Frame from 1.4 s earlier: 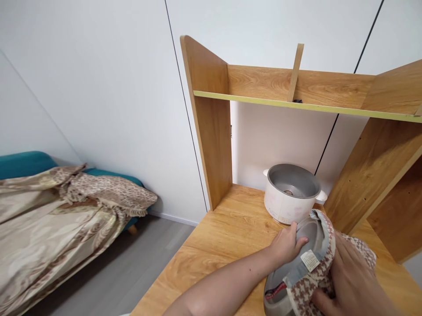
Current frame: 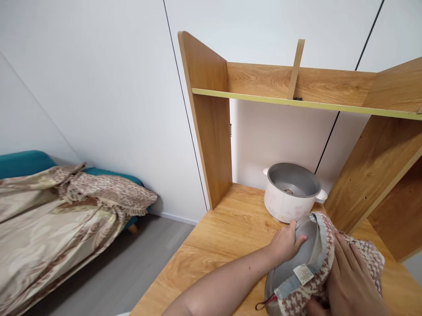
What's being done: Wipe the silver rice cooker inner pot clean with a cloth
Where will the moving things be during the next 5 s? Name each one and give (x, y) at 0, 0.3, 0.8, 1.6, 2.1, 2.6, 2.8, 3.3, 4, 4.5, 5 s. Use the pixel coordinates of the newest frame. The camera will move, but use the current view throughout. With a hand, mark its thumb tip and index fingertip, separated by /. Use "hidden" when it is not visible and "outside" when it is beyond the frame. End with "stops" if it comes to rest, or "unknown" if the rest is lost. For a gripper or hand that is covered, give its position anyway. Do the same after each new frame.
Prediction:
right hand: (311, 283)/(320, 235) (314, 280)/(317, 232) (314, 278)/(318, 233) (311, 275)/(317, 233) (313, 275)/(317, 234) (316, 273)/(317, 234) (319, 272)/(316, 234) (318, 273)/(319, 237) (321, 273)/(319, 238) (314, 271)/(318, 232) (313, 270)/(319, 225)

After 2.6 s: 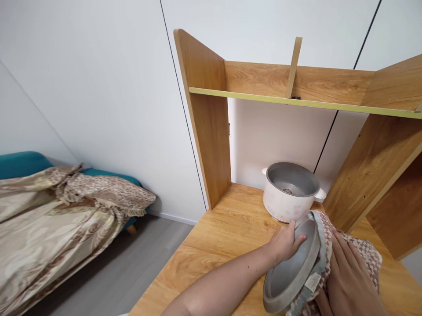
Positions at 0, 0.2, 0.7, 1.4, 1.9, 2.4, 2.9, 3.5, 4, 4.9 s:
brown and white checkered cloth: (336, 265) (337, 265) (336, 265) (337, 265) (334, 263) (329, 262) (326, 262) (325, 263) (327, 264) (333, 265)
right hand: (315, 272)/(315, 233) (318, 271)/(315, 233) (317, 272)/(317, 237) (319, 272)/(318, 237) (313, 271)/(317, 231) (312, 269)/(318, 224) (318, 263)/(315, 220) (320, 257)/(314, 221) (314, 272)/(316, 229) (303, 279)/(318, 238)

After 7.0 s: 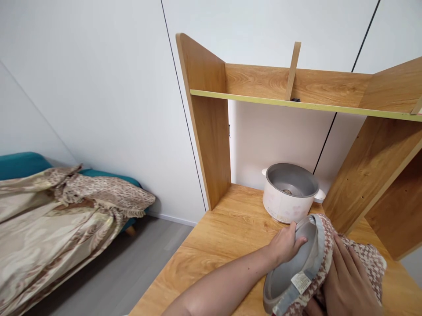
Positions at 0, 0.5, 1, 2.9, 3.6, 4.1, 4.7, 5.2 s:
silver rice cooker inner pot: (296, 268) (295, 273) (295, 271) (301, 276) (294, 283) (293, 278) stops
brown and white checkered cloth: (332, 268) (325, 265) (325, 263) (331, 268) (325, 270) (324, 267) (334, 269) (324, 267)
right hand: (304, 285)/(315, 241) (318, 262)/(313, 226) (319, 265)/(312, 224) (328, 262)/(312, 233) (320, 264)/(306, 250) (317, 282)/(309, 232) (313, 280)/(319, 245) (317, 284)/(306, 228)

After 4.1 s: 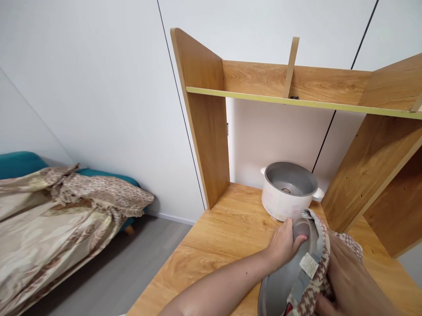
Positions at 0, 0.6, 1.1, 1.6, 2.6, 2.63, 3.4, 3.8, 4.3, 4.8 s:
brown and white checkered cloth: (322, 266) (332, 268) (322, 266) (320, 266) (330, 269) (330, 269) (323, 267) (322, 265) (326, 268) (329, 269)
right hand: (315, 280)/(307, 231) (311, 279)/(317, 244) (315, 283)/(304, 227) (318, 267)/(304, 234) (301, 283)/(316, 243) (300, 284)/(316, 242) (315, 261)/(307, 239) (315, 265)/(305, 235) (303, 288)/(314, 238) (303, 280)/(318, 245)

